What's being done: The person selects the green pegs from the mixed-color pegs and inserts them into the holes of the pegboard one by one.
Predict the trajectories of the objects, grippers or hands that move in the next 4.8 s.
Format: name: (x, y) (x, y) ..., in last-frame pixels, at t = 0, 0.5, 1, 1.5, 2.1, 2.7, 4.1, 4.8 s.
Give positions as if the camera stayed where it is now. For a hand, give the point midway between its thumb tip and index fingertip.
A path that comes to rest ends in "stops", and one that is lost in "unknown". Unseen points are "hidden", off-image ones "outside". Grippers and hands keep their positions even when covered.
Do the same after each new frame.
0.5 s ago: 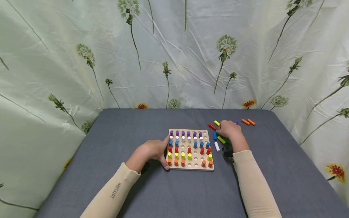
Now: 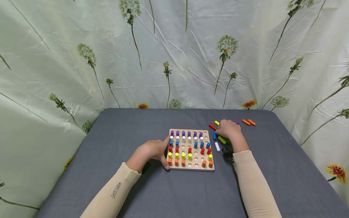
green peg: (215, 125) (212, 121) (187, 120) (174, 125) (172, 127) stops
right hand: (218, 133) (210, 124) (186, 123) (172, 126) (170, 130) (173, 127) (231, 125) (230, 131)

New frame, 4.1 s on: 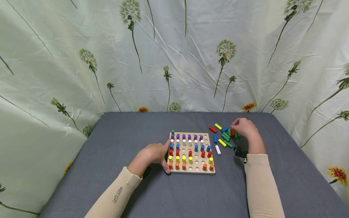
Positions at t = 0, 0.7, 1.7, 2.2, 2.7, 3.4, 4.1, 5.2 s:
green peg: (229, 132) (229, 132) (224, 127) (220, 124) (206, 120) (180, 124) (177, 131) (178, 132)
right hand: (231, 128) (230, 133) (225, 130) (220, 125) (205, 122) (179, 126) (177, 133) (184, 122)

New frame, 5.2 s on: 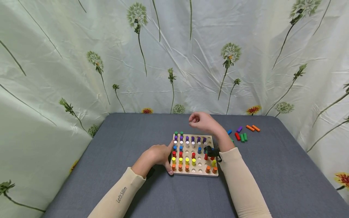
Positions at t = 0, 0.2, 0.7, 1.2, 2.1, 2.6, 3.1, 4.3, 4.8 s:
green peg: (245, 137) (245, 137) (245, 137) (245, 137) (245, 137) (244, 136) (242, 134) (206, 120) (194, 122)
right hand: (188, 124) (196, 121) (220, 117) (236, 120) (249, 136) (245, 137) (244, 136) (205, 122) (193, 124)

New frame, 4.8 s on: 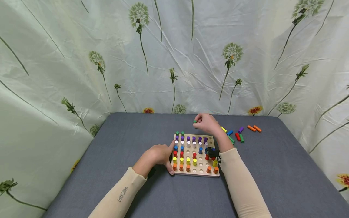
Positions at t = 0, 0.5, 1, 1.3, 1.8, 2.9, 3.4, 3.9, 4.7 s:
green peg: (195, 122) (189, 128) (188, 132) stops
right hand: (194, 124) (188, 130) (186, 133) (186, 134) (186, 134) (217, 120) (237, 122) (244, 134) (243, 140)

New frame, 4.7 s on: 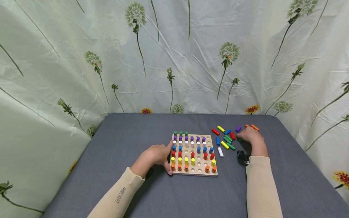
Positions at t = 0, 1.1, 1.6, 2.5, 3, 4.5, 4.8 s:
green peg: (239, 139) (225, 122) (210, 121) (193, 126) (192, 131) stops
right hand: (240, 139) (225, 124) (209, 123) (192, 129) (191, 132) (193, 128) (201, 123)

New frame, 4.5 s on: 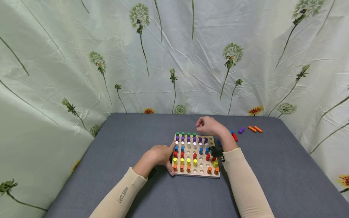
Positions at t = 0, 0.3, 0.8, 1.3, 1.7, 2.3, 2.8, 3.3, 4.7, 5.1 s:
green peg: (231, 140) (231, 140) (231, 140) (231, 140) (231, 140) (231, 140) (231, 139) (229, 139) (205, 127) (203, 128)
right hand: (196, 129) (204, 124) (221, 123) (229, 127) (231, 133) (233, 138) (232, 140) (230, 141) (204, 130) (202, 130)

